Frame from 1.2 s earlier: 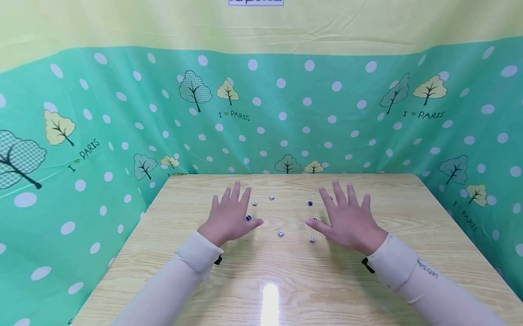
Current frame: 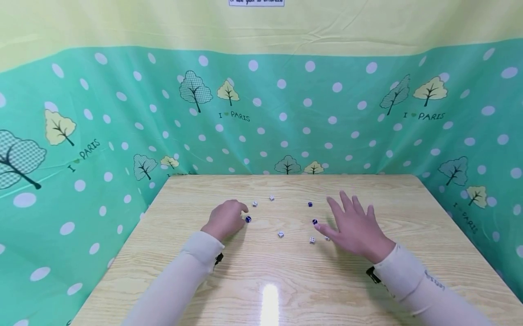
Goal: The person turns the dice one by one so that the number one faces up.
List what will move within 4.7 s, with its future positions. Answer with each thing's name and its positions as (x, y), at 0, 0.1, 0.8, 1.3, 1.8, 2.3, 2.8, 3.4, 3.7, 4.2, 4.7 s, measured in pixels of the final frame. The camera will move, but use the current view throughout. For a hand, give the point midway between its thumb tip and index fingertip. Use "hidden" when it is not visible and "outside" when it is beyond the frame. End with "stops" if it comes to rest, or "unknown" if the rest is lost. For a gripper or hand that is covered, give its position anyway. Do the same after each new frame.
dark blue die: (248, 219) (248, 219) (248, 219) (248, 221) (246, 227) (244, 235) (244, 243) (243, 254) (243, 256) (246, 250) (247, 250)
left hand: (240, 218) (241, 218) (245, 220) (245, 225) (243, 232) (239, 240) (240, 249) (241, 259) (241, 261) (243, 256) (245, 256)
right hand: (321, 211) (321, 211) (326, 214) (329, 215) (331, 217) (332, 223) (329, 230) (328, 234) (328, 236) (327, 240) (327, 241)

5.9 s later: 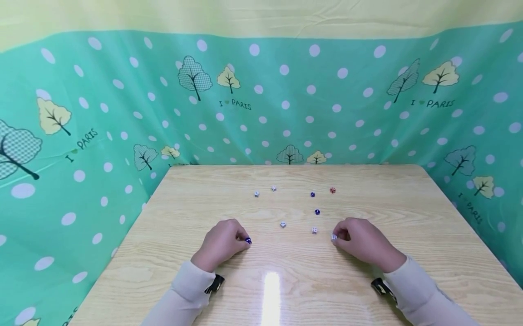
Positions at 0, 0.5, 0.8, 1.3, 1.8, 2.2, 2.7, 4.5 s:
white die: (334, 237) (332, 247) (333, 251) (333, 256) stops
right hand: (332, 243) (331, 252) (331, 256) (331, 260) stops

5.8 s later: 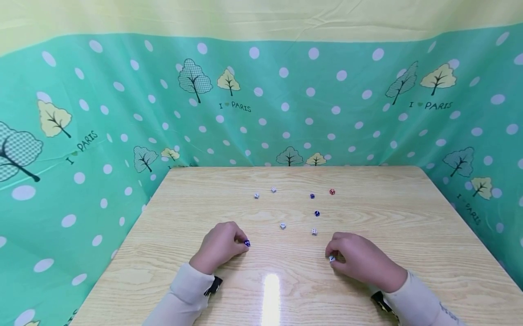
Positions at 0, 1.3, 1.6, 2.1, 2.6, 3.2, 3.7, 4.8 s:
white die: (332, 258) (331, 259) (332, 258) (333, 259) (333, 258) (342, 250) (356, 239) (372, 231)
right hand: (329, 264) (330, 262) (332, 262) (332, 262) (331, 264) (340, 254) (354, 242) (369, 235)

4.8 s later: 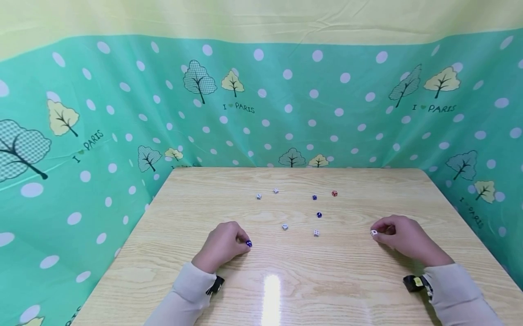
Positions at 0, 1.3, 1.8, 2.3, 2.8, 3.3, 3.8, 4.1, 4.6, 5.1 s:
white die: (316, 234) (316, 234) (316, 234) (316, 234) (316, 233) (316, 234) (322, 247) (327, 256) (332, 268) (331, 267)
right hand: (371, 237) (350, 232) (333, 232) (319, 235) (314, 237) (314, 238) (320, 250) (326, 260) (329, 272) (328, 273)

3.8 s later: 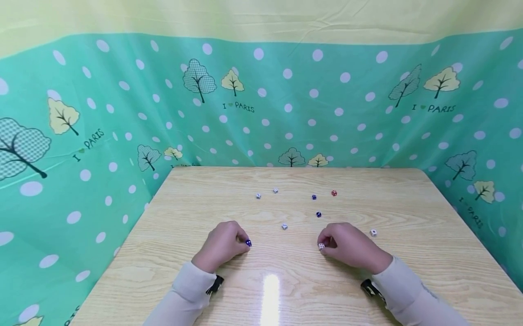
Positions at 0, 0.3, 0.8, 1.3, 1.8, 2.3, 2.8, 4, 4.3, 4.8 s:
white die: (321, 246) (326, 256) (331, 267) stops
right hand: (320, 249) (325, 259) (329, 271) stops

